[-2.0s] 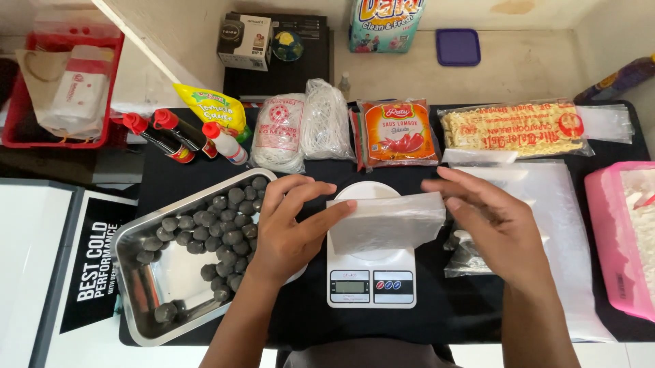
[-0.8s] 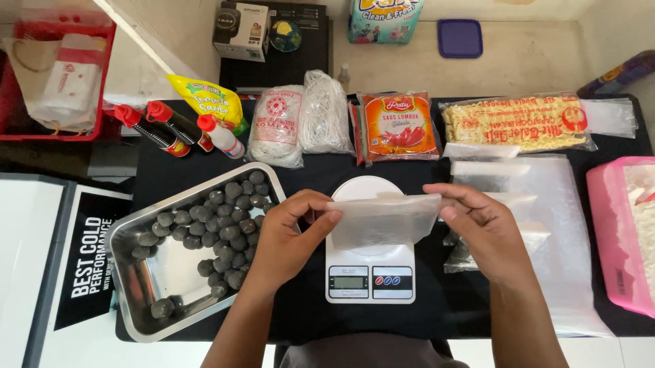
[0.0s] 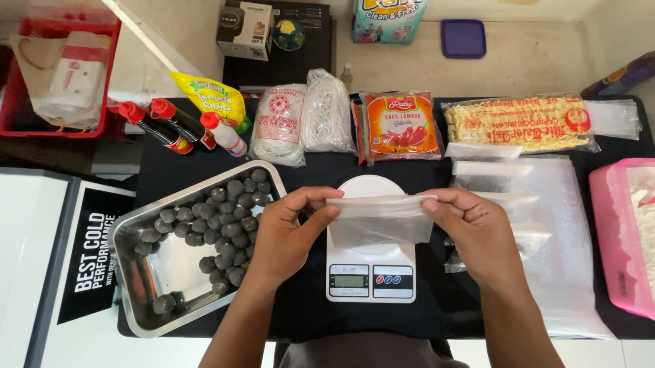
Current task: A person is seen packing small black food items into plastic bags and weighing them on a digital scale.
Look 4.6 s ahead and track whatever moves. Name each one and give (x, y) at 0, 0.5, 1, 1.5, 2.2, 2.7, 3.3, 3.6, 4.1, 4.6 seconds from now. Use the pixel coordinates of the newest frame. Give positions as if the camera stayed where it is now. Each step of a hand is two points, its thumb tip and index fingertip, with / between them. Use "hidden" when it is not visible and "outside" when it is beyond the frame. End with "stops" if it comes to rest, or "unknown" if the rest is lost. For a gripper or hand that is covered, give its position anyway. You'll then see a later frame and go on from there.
clear plastic bag of black balls: (380, 220) (407, 220) (377, 217) stops
left hand: (337, 210)/(338, 196) (406, 213)/(387, 217) (341, 202)/(341, 196) (346, 216)/(345, 197) (338, 215)/(360, 220) (335, 226)/(351, 214) (343, 224)/(345, 207) (337, 218)/(342, 211) (363, 229)/(355, 194) (351, 224)/(350, 223)
right hand: (431, 204)/(424, 191) (436, 209)/(429, 203) (429, 205)/(425, 198) (448, 209)/(440, 201) (439, 219)/(440, 191) (424, 227)/(417, 215) (434, 218)/(426, 209) (426, 223)/(422, 208) (428, 217)/(421, 212) (435, 224)/(429, 219)

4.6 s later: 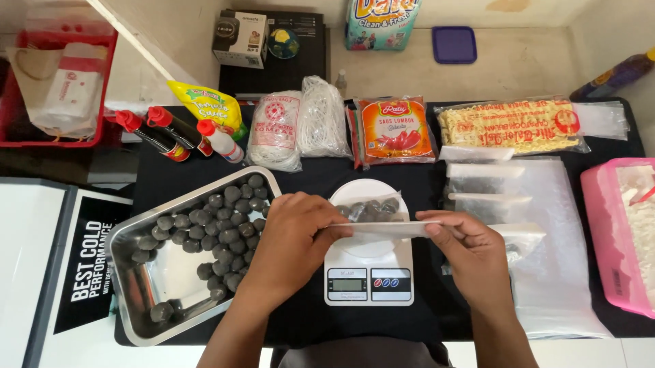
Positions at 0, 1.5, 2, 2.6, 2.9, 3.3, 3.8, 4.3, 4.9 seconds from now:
left hand: (347, 228)/(347, 227) (340, 237)/(343, 232) (329, 224)/(334, 223) (359, 228)/(356, 206) (384, 235)/(375, 238) (345, 233)/(348, 221) (313, 230)/(341, 216) (327, 238)/(337, 234) (337, 241)/(340, 235)
right hand: (431, 226)/(425, 221) (417, 228)/(411, 217) (413, 229)/(409, 219) (413, 235)/(407, 227) (417, 240)/(409, 233) (422, 234)/(415, 226) (421, 229)/(421, 222) (408, 240)/(400, 234) (412, 240)/(403, 234)

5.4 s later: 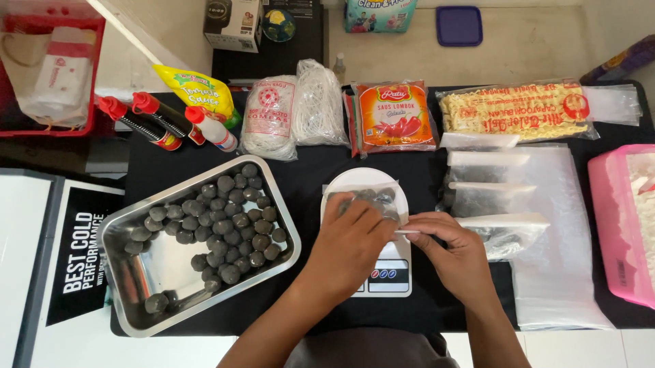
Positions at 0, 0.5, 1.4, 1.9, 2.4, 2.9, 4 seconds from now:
clear plastic bag of black balls: (377, 203) (363, 211) (364, 211) (365, 205) (365, 212) (364, 213) (501, 261)
left hand: (383, 227)/(390, 229) (327, 234)/(328, 223) (334, 232)/(337, 231) (328, 198)/(332, 198) (327, 193)/(330, 189) (322, 194)/(326, 192) (469, 241)/(473, 241)
right hand: (410, 236)/(402, 229) (409, 230)/(404, 219) (409, 229)/(402, 222) (408, 197)/(400, 195) (416, 189)/(404, 185) (415, 189)/(403, 184) (548, 244)/(543, 243)

